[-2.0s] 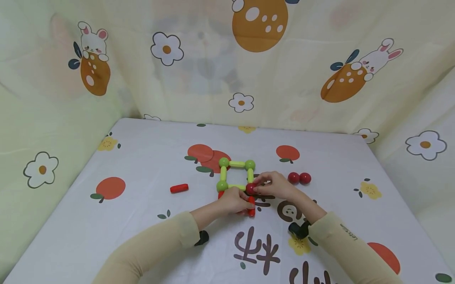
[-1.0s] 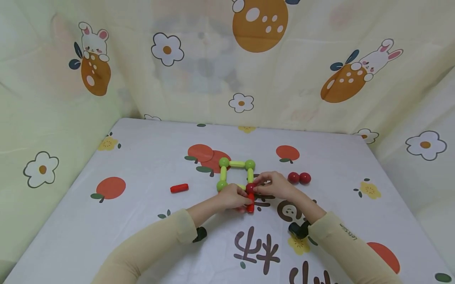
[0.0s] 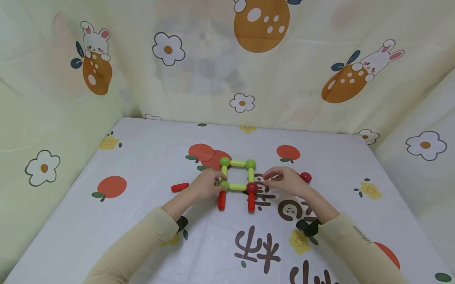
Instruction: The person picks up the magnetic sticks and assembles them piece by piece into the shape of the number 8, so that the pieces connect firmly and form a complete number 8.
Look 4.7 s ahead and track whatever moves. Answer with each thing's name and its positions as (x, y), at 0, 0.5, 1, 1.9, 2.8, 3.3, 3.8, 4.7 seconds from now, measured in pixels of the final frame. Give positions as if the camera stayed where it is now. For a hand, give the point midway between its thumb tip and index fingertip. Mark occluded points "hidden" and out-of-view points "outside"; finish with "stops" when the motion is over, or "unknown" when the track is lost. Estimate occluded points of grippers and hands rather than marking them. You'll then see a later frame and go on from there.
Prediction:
red magnetic ball: (294, 178) (294, 178) (294, 177) (288, 188) (266, 206) (257, 213) (242, 215) (222, 208)
right hand: (270, 179) (292, 169) (296, 172) (292, 182) (272, 203) (264, 210) (249, 212) (232, 206)

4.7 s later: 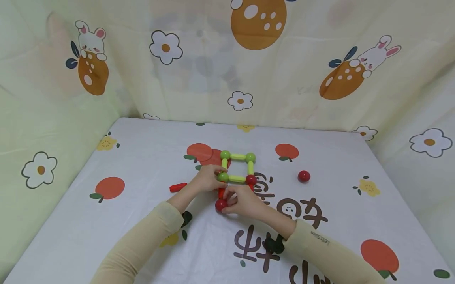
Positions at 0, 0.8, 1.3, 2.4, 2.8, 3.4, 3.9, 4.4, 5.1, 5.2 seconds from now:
red magnetic ball: (304, 176) (304, 176) (304, 176) (304, 176) (304, 176) (302, 176) (288, 183) (273, 196) (258, 209) (257, 209)
left hand: (235, 177) (235, 178) (235, 180) (235, 180) (235, 180) (239, 177) (249, 181) (252, 186) stops
right hand: (231, 204) (241, 193) (247, 194) (300, 170) (308, 171) (308, 173) (295, 180) (279, 193) (266, 206) (265, 207)

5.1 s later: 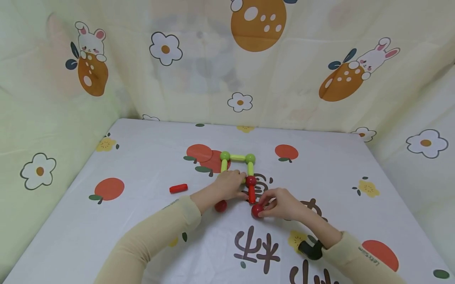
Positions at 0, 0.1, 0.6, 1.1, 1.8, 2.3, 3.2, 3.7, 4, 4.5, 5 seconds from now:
red magnetic ball: (257, 211) (256, 211) (253, 210) (253, 209) (252, 204) stops
red magnetic stick: (178, 189) (178, 189) (178, 189) (178, 189) (178, 189) (178, 189) (179, 189) (188, 186) (204, 184) (231, 194) (235, 199)
left hand: (252, 187) (252, 186) (242, 188) (232, 206) (231, 203) (222, 192) (187, 188) (196, 186) (212, 186) (237, 194) (241, 198)
right hand: (265, 208) (264, 208) (261, 206) (261, 206) (261, 202) (259, 199) stops

